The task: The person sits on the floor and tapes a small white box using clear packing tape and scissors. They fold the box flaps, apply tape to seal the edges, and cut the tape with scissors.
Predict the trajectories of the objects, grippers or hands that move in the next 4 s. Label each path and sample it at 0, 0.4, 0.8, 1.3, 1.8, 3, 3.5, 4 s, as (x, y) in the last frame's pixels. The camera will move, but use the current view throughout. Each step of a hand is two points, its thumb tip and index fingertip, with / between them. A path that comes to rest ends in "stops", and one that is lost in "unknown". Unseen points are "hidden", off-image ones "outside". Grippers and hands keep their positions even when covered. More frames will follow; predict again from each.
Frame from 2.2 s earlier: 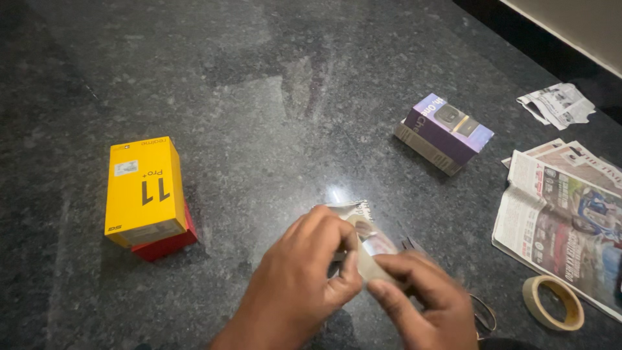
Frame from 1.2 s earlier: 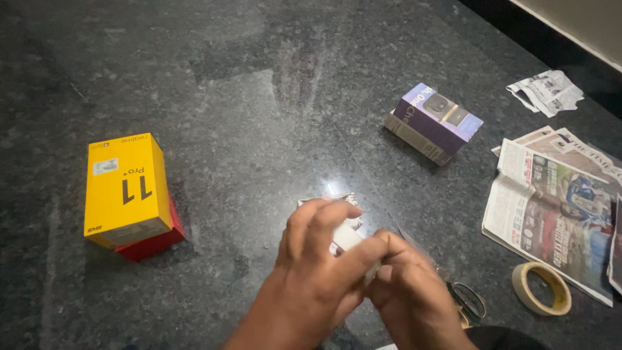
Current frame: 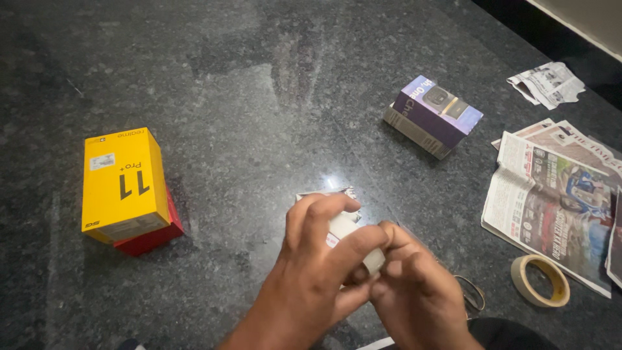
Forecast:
clear tape roll: (352, 243) (347, 241) (360, 222) (356, 229) (370, 239) (385, 276) (347, 317) (337, 331)
large metal scissors: (451, 285) (451, 285) (451, 285) (451, 285) (451, 285) (451, 285) (451, 285) (464, 322)
left hand: (378, 277)/(383, 237) (372, 278)/(359, 198) (343, 243)/(334, 217) (344, 244)/(331, 228) (339, 250)/(329, 242) (349, 282)/(347, 291) (324, 307)/(315, 309) (320, 313)/(309, 321)
right hand: (398, 270)/(375, 252) (378, 271)/(356, 241) (363, 265)/(361, 225) (351, 265)/(355, 224) (362, 271)/(364, 245) (395, 311)/(383, 281) (469, 274)/(463, 260) (439, 298)/(444, 279)

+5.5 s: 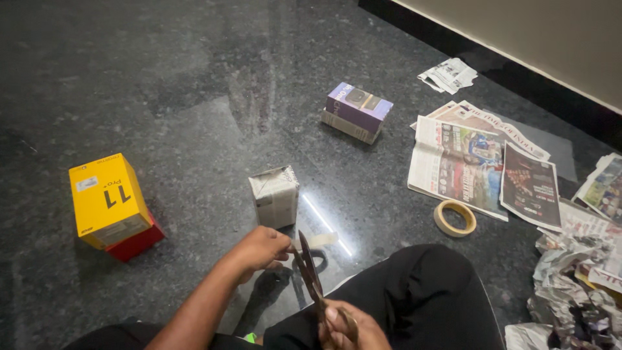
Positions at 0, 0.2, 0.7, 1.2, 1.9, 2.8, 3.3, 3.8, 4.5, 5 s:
clear tape roll: (317, 242) (318, 236) (320, 233) (310, 218) (318, 248) (336, 228) (337, 225) (339, 226) (335, 227) (336, 231)
large metal scissors: (318, 292) (319, 291) (324, 290) (351, 266) (377, 246) (354, 215) (351, 211) (352, 213) (349, 214) (356, 208)
left hand: (289, 240)/(292, 249) (292, 239)/(295, 249) (288, 238)/(292, 245) (311, 230)/(306, 222) (304, 246)/(312, 232) (314, 215)/(309, 208) (320, 219)/(312, 215) (327, 220)/(323, 216) (319, 219)/(315, 213) (315, 231)/(316, 238)
right hand: (334, 312)/(320, 308) (330, 305)/(318, 302) (337, 307)/(325, 303) (372, 292)/(354, 282) (364, 275)/(374, 251) (339, 250)/(365, 204) (338, 247)/(365, 201) (340, 247)/(368, 201) (337, 250)/(364, 202) (348, 242)/(371, 200)

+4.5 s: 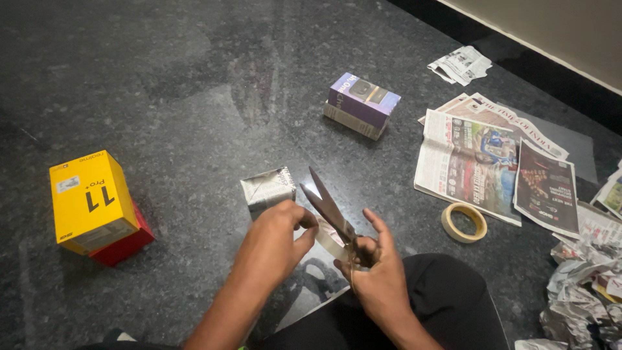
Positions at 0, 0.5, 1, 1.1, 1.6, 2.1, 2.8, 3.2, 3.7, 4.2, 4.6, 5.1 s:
clear tape roll: (332, 240) (333, 242) (308, 242) (313, 248) (316, 234) (322, 259) (300, 258) (306, 262) (323, 251) (320, 242) (326, 236) (335, 248)
large metal scissors: (346, 230) (354, 221) (339, 289) (328, 308) (330, 303) (330, 294) (323, 306) (327, 308) (322, 299) (321, 299) (322, 298) (325, 290)
left hand: (314, 232)/(310, 225) (311, 242)/(312, 249) (292, 242)/(289, 245) (294, 242)/(291, 245) (296, 242)/(300, 251) (296, 238)/(299, 246) (287, 247)/(282, 247) (281, 246)/(277, 255) (287, 242)/(292, 251) (286, 242)/(294, 248) (287, 236)/(294, 244) (298, 241)/(304, 247)
right hand: (334, 264)/(364, 212) (346, 255)/(372, 208) (354, 322)/(347, 312) (342, 334)/(337, 329) (345, 320)/(338, 326) (338, 307)/(331, 310) (342, 323)/(335, 331) (344, 320)/(335, 328) (330, 321)/(323, 321) (330, 324)/(325, 320) (328, 323)/(322, 317) (329, 313)/(323, 310)

